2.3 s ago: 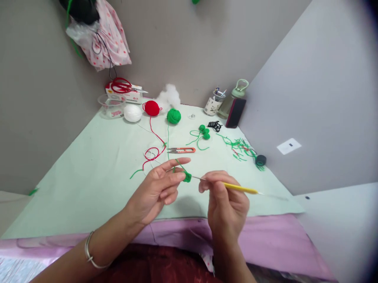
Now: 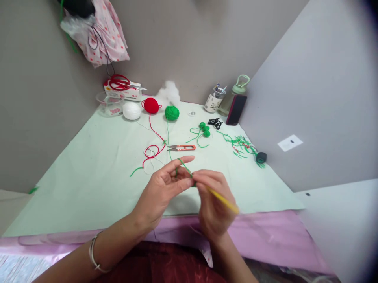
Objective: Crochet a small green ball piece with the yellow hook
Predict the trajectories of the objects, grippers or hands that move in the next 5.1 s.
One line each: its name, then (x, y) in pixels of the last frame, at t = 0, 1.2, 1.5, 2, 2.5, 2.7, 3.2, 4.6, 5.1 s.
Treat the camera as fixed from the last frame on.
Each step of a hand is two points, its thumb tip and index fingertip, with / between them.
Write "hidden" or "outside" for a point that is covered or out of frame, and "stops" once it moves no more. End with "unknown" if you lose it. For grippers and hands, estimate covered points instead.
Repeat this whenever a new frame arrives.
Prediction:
yellow-handled crochet hook: (224, 201) (230, 174) (236, 179) (205, 221) (230, 187) (208, 211) (229, 178) (236, 183) (227, 183)
small green crochet piece: (193, 182) (191, 177) (188, 178) (189, 177) (190, 180) (191, 180) (192, 180) (185, 175) (191, 181)
left hand: (197, 178)/(194, 158) (191, 170)/(195, 161) (190, 170)/(194, 162) (195, 177)/(194, 161) (195, 177)/(194, 157) (194, 174)/(194, 159) (194, 176)/(195, 161) (189, 170)/(192, 161) (194, 176)/(192, 156)
right hand: (197, 182)/(190, 177) (215, 171)/(207, 174) (216, 175)/(204, 178) (192, 188)/(185, 182) (204, 176)/(196, 176) (196, 182)/(190, 176) (208, 172)/(201, 173) (209, 176)/(201, 175) (204, 176)/(198, 176)

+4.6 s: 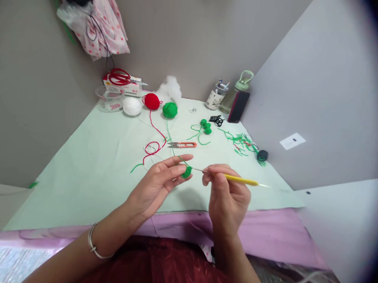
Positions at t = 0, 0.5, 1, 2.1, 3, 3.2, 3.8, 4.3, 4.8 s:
yellow-handled crochet hook: (239, 180) (230, 181) (229, 180) (245, 184) (204, 223) (242, 183) (238, 186) (233, 191) (237, 207)
small green crochet piece: (187, 171) (193, 177) (194, 178) (191, 177) (192, 177) (186, 173) (189, 173) (191, 175) (190, 171)
left hand: (191, 167)/(193, 158) (196, 173)/(194, 153) (196, 176)/(196, 160) (191, 172)/(195, 161) (197, 176)/(195, 157) (192, 171)/(194, 159) (194, 173)/(198, 162) stops
right hand: (211, 173)/(203, 172) (206, 173)/(200, 173) (207, 171)/(199, 173) (221, 179)/(211, 177) (195, 186)/(187, 182) (215, 176)/(206, 175) (207, 176)/(200, 172) (208, 181)/(200, 177) (209, 185)/(201, 178)

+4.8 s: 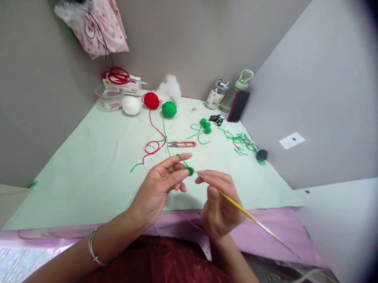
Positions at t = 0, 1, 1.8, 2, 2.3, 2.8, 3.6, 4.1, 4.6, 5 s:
yellow-handled crochet hook: (237, 206) (234, 198) (239, 195) (222, 214) (241, 186) (234, 192) (240, 182) (206, 216) (228, 192) (228, 180)
left hand: (195, 170)/(193, 156) (198, 174)/(195, 154) (195, 176)/(184, 146) (196, 179)/(183, 145) (193, 170)/(191, 154) (193, 169)/(196, 160) (192, 173)/(194, 158) (197, 175)/(196, 159) (198, 175)/(196, 159) (193, 172)/(194, 157)
right hand: (209, 185)/(201, 177) (209, 180)/(201, 174) (210, 183)/(201, 179) (196, 189)/(189, 182) (213, 177)/(203, 174) (207, 176)/(200, 173) (219, 177)/(206, 174) (197, 186)/(190, 180) (201, 179)/(194, 173) (208, 173)/(200, 171)

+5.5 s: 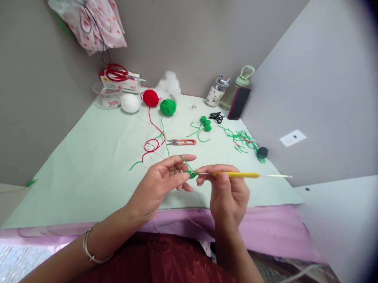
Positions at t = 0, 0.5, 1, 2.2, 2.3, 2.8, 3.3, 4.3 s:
yellow-handled crochet hook: (239, 175) (240, 188) (217, 197) (229, 172) (229, 170) (237, 206) (204, 214) (233, 176)
small green crochet piece: (192, 175) (186, 168) (193, 176) (192, 176) (193, 176) (188, 174) (192, 175) (189, 173)
right hand: (219, 172)/(208, 172) (210, 176)/(201, 171) (202, 176)/(195, 170) (211, 168)/(202, 170) (216, 167)/(205, 170) (205, 187)/(198, 181) (195, 185)/(187, 178) (210, 168)/(202, 169)

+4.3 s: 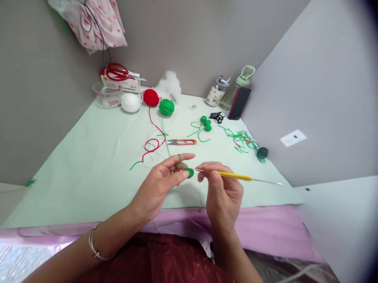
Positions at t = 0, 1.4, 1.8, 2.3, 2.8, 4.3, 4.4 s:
yellow-handled crochet hook: (234, 176) (241, 177) (245, 188) (225, 225) (238, 206) (239, 186) (239, 184)
small green crochet piece: (189, 173) (192, 175) (191, 174) (193, 176) (197, 178) (194, 177) (194, 177)
left hand: (192, 169)/(194, 155) (195, 170)/(192, 171) (193, 170)/(190, 172) (197, 171)/(192, 167) (200, 175)/(198, 169) (196, 172)/(198, 158) (196, 172)/(198, 157)
right hand: (211, 168)/(202, 169) (218, 171)/(208, 172) (216, 178)/(207, 175) (197, 189)/(196, 181) (213, 184)/(206, 178) (216, 178)/(211, 175) (217, 176)/(211, 174)

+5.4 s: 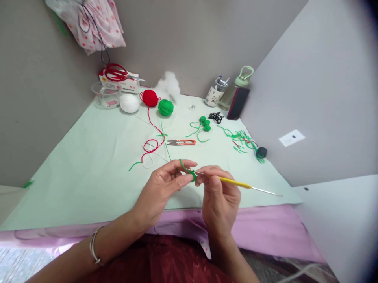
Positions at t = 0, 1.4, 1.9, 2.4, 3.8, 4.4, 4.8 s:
yellow-handled crochet hook: (233, 182) hidden hidden (195, 190) (230, 200) (229, 202) (226, 181)
small green crochet piece: (193, 176) (190, 173) (189, 176) (170, 167) (177, 176) (176, 177) (178, 180)
left hand: (195, 173)/(195, 165) (194, 170)/(189, 168) (194, 172)/(188, 170) (174, 165)/(170, 164) (180, 171)/(180, 165) (181, 173)/(180, 167) (182, 175)/(182, 163)

